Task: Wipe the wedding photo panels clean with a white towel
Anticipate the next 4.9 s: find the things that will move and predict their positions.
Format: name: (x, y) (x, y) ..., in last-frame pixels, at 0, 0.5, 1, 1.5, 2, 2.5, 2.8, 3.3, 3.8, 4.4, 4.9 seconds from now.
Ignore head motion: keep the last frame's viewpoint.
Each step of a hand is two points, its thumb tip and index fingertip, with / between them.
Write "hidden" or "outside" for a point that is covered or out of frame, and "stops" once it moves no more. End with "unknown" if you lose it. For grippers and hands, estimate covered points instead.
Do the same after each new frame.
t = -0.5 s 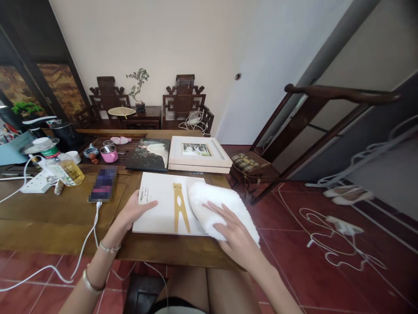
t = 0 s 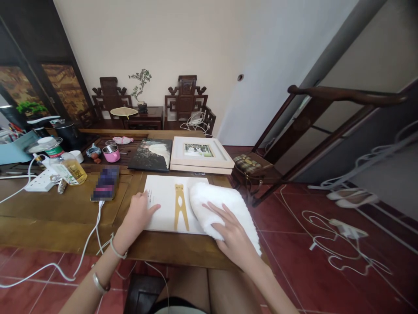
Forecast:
white towel: (222, 214) (221, 213) (210, 197) (210, 201) (218, 219) (206, 186) (210, 201) (211, 204) (214, 221) (201, 202) (191, 190)
left hand: (157, 205)/(148, 194) (162, 207)/(161, 192) stops
right hand: (225, 236)/(211, 236) (225, 235)/(211, 235) (211, 216)/(198, 214) (210, 220)/(200, 220) (219, 243)/(208, 247) (200, 197)/(194, 198) (206, 215)/(200, 218) (206, 217)/(202, 222) (211, 242)/(202, 244) (191, 222)/(183, 218) (183, 208)/(176, 205)

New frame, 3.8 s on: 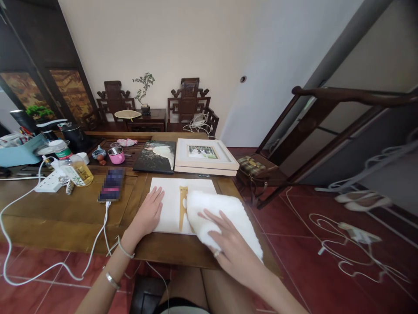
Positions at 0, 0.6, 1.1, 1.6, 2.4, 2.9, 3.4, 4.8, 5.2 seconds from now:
white towel: (221, 222) (207, 204) (197, 192) (194, 222) (190, 222) (181, 215) (186, 187) (214, 193) (217, 204)
left hand: (162, 204)/(166, 193) (161, 203)/(164, 191) (162, 202)/(165, 191) (161, 202)/(165, 191) (161, 202)/(165, 192) (158, 194)/(160, 182) (163, 201)/(167, 192) stops
right hand: (217, 243)/(208, 245) (197, 223)/(189, 220) (189, 210)/(181, 207) (184, 251)/(173, 243) (185, 248)/(173, 242) (174, 245)/(164, 240) (176, 198)/(173, 199) (209, 206)/(205, 203) (213, 221)/(209, 224)

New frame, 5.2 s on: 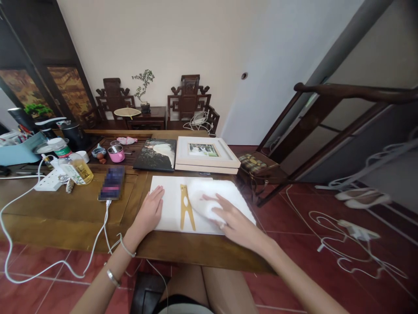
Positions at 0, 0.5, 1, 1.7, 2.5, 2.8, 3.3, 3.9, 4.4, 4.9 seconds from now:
white towel: (218, 202) (216, 197) (226, 219) (212, 187) (202, 191) (204, 224) (194, 188) (191, 204) (184, 222) (182, 180)
right hand: (214, 219)/(210, 222) (217, 214)/(207, 213) (237, 246)/(216, 246) (216, 203)/(200, 197) (201, 208)/(185, 200) (209, 253)/(187, 248) (190, 206)/(175, 198) (192, 227)/(175, 218) (180, 251)/(165, 248) (174, 193)/(167, 190)

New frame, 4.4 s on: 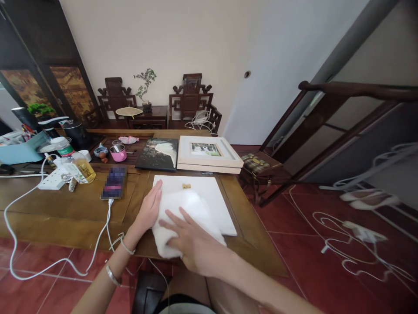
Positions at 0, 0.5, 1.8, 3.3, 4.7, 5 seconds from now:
white towel: (186, 222) (184, 179) (216, 183) (208, 220) (192, 193) (197, 218)
left hand: (161, 191)/(163, 182) (166, 199)/(171, 190) stops
right hand: (182, 250)/(167, 247) (177, 192)/(169, 189) (222, 202)/(207, 195) (217, 250)/(196, 245) (185, 216)/(174, 208) (195, 248)/(179, 241)

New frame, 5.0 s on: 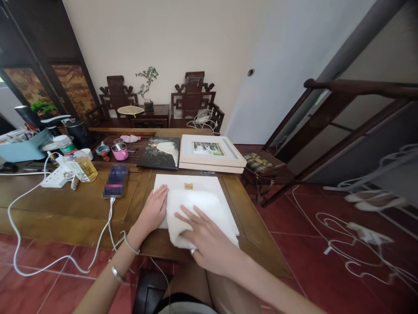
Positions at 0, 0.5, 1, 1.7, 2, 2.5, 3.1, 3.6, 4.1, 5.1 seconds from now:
white towel: (199, 217) (182, 195) (206, 200) (205, 209) (179, 178) (216, 183) (227, 203) (227, 204) (223, 193) (221, 190)
left hand: (166, 200)/(172, 190) (159, 190)/(162, 180) (167, 198)/(171, 190) stops
right hand: (197, 248)/(181, 240) (179, 219)/(167, 213) (216, 225)/(197, 221) (208, 235)/(192, 229) (176, 188)/(170, 190) (212, 192)/(203, 190) (237, 226)/(221, 222) (235, 231)/(217, 227) (228, 215)/(215, 214) (224, 210)/(210, 207)

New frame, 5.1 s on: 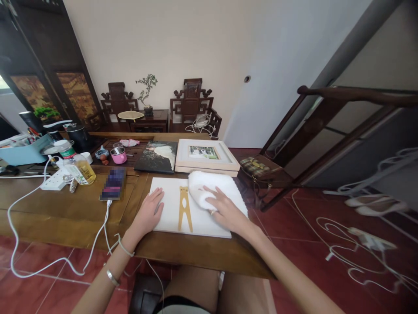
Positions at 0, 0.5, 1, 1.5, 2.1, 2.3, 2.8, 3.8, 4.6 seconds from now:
white towel: (216, 193) (220, 208) (221, 219) (202, 194) (195, 193) (191, 194) (190, 207) (184, 180) (218, 205)
right hand: (218, 213)/(205, 210) (230, 234)/(211, 229) (229, 246)/(209, 240) (199, 210)/(184, 204) (191, 210)/(176, 203) (183, 215)/(171, 207) (192, 229)/(176, 223) (178, 193)/(171, 194) (218, 222)/(206, 219)

